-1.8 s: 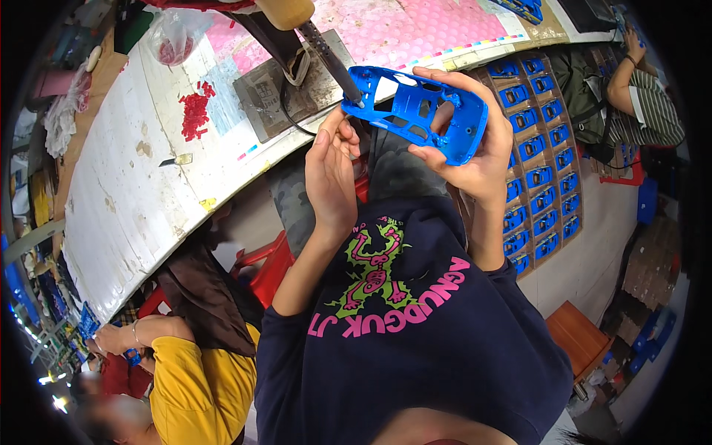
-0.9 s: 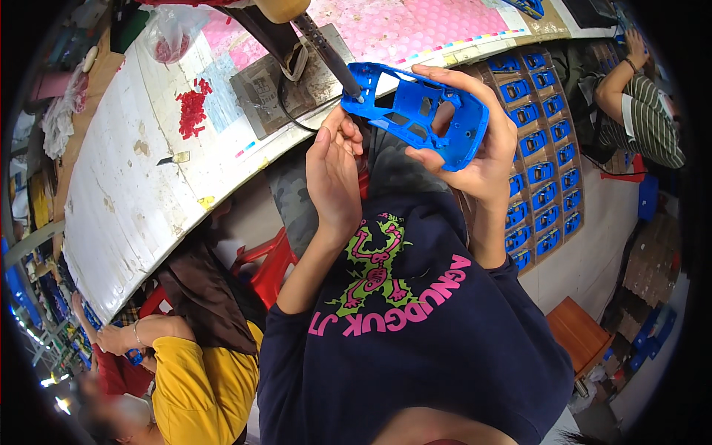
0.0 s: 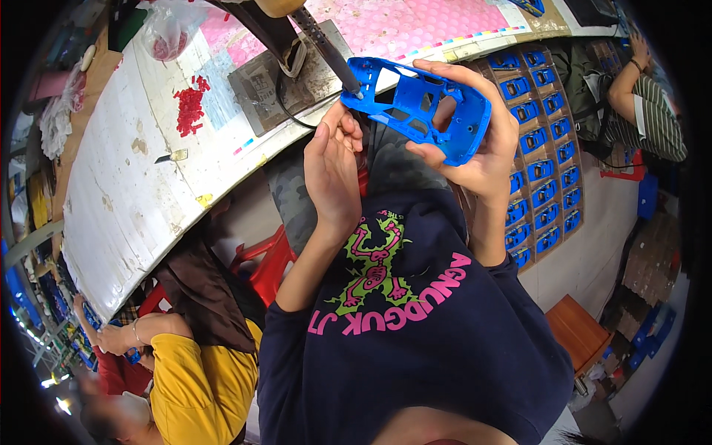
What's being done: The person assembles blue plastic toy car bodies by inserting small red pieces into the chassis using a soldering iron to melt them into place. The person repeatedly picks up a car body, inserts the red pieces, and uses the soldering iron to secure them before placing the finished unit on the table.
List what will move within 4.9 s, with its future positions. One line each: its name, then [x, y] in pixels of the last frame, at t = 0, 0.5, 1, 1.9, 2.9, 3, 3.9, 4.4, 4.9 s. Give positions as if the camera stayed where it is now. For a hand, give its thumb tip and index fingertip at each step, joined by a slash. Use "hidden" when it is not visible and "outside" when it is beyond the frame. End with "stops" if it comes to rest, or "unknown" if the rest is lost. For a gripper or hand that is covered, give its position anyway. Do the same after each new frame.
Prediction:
blue toy car body: [417, 108] [417, 107] [379, 199] [119, 186] [123, 206] [123, 206] [123, 206] [123, 206] hidden
blue toy car body: hidden hidden outside outside [558, 153] [549, 195] [457, 297] [447, 321] [447, 320]
small red plastic piece: hidden hidden hidden hidden hidden [199, 139] [420, 244] [414, 273] [419, 286]
left hand: [316, 123]/[351, 94] [322, 127]/[355, 101] [365, 210]/[362, 180] [131, 176]/[113, 183] [203, 131]/[196, 131] [207, 149]/[198, 145] [406, 252]/[407, 237] [397, 279]/[398, 263] [403, 290]/[397, 276]
right hand: [406, 148]/[439, 69] [410, 142]/[441, 71] [397, 211]/[402, 184] outside [590, 155]/[559, 119] [572, 215]/[548, 144] [455, 297]/[458, 230] [460, 310]/[452, 248] [471, 316]/[449, 256]

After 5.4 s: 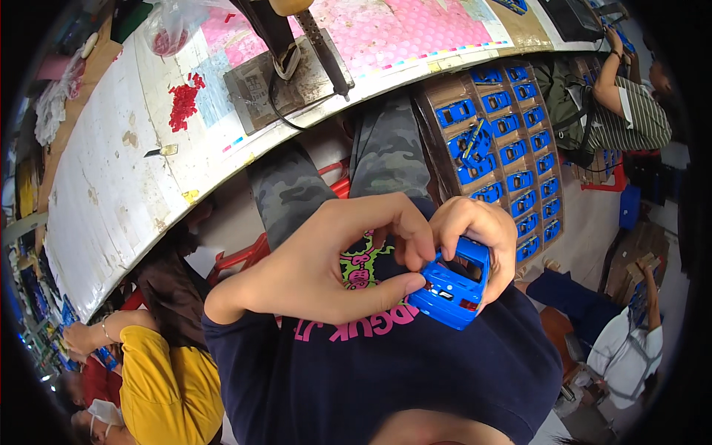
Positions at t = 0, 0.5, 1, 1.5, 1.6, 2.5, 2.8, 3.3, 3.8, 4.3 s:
blue toy car body: [453, 283] [481, 276] [490, 272] [482, 268] [480, 268] [470, 261] [472, 267] [474, 271] [477, 274] [460, 260]
small red plastic piece: [427, 286] [461, 289] [472, 295] [460, 292] [458, 291] hidden hidden [449, 294] hidden hidden
left hand: [413, 292]/[420, 261] [430, 296]/[454, 279] [447, 301]/[468, 284] [444, 299]/[459, 274] [440, 299]/[455, 273] [430, 294]/[436, 271] [438, 295]/[438, 276] [426, 302]/[450, 278] [428, 307]/[451, 300] [415, 298]/[431, 288]
right hand: [475, 312]/[443, 253] [508, 299]/[453, 252] [510, 288]/[449, 265] [504, 291]/[445, 259] [503, 290]/[445, 259] [491, 292]/[438, 255] [492, 296]/[437, 261] [500, 294]/[437, 260] [508, 286]/[433, 278] [499, 270]/[429, 248]

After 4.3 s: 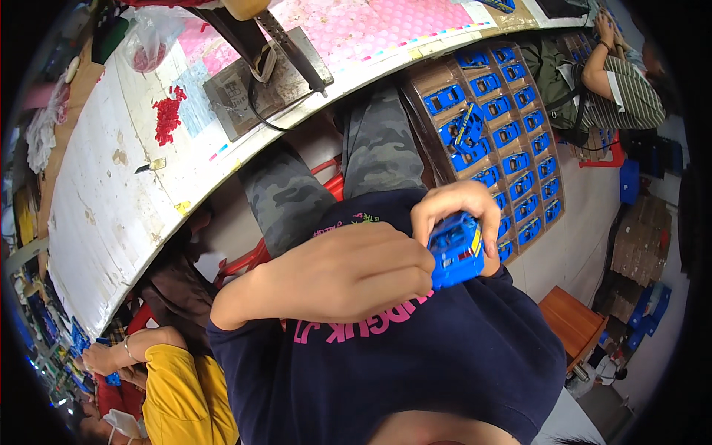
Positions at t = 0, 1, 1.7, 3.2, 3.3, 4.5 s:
blue toy car body: [455, 250] [428, 20] [428, 20] [428, 20] [428, 20] [421, 186]
small knife with taped handle: [151, 166] [151, 166] [167, 174] [165, 190] [159, 187] [163, 184]
small red plastic piece: hidden hidden [169, 203] [159, 200] [154, 205] [370, 221]
left hand: [411, 293]/[425, 282] [153, 259]/[147, 250] [166, 207]/[164, 201] [156, 204]/[154, 200] [153, 210]/[150, 206] [359, 232]/[357, 216]
right hand: [499, 256]/[423, 240] [223, 200]/[210, 196] [191, 169]/[188, 164] [194, 191]/[188, 184] [188, 192]/[179, 177] [447, 220]/[430, 138]

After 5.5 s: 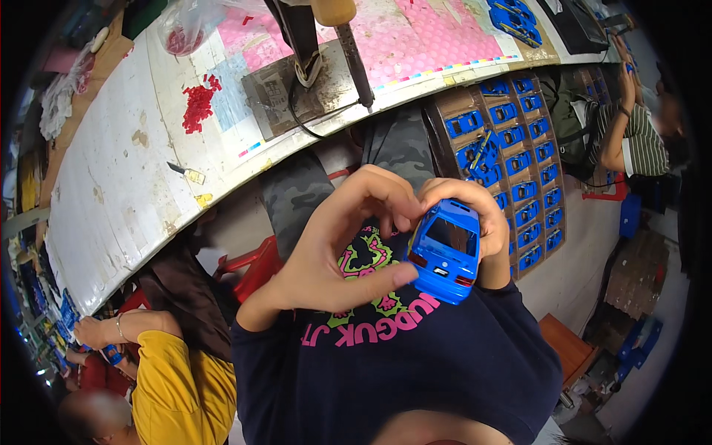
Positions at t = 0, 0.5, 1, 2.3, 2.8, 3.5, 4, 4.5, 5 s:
blue toy car body: [446, 251] [453, 257] [398, 197] [423, 117] [423, 119] [423, 119] [423, 119] [421, 169] [303, 217]
small red plastic piece: [418, 260] [432, 271] hidden hidden hidden hidden hidden hidden hidden
left hand: [413, 282]/[407, 215] [419, 292]/[425, 263] [359, 197]/[346, 187] [323, 127]/[359, 107] [326, 128]/[362, 111] [329, 125]/[365, 108] [329, 124]/[367, 106] [382, 200]/[375, 176] [291, 224]/[299, 200]
right hand: [474, 274]/[419, 207] [485, 266]/[406, 219] [464, 207]/[396, 178] [398, 153]/[434, 84] [398, 156]/[435, 85] [400, 154]/[435, 85] [398, 155]/[437, 84] [412, 191]/[436, 154] [459, 172]/[458, 126]

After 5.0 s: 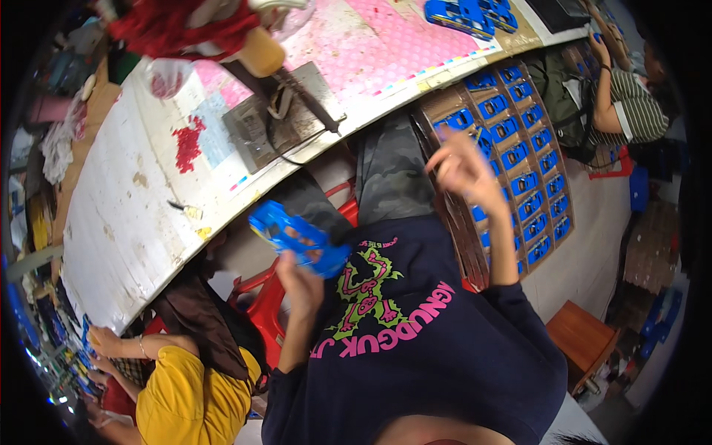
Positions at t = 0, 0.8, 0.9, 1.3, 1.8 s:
blue toy car body: [298, 239] [127, 229] stops
blue toy car body: [458, 18] [459, 24] [472, 28] [528, 113] [448, 299]
left hand: [287, 247]/[294, 223] [148, 167]/[138, 157] [163, 146]/[160, 136] [174, 131]/[173, 128] [261, 218]/[265, 214]
right hand: [446, 180]/[441, 132] [491, 25]/[487, 31] [506, 35]/[493, 38] [551, 93]/[516, 87] [526, 273]/[473, 236]

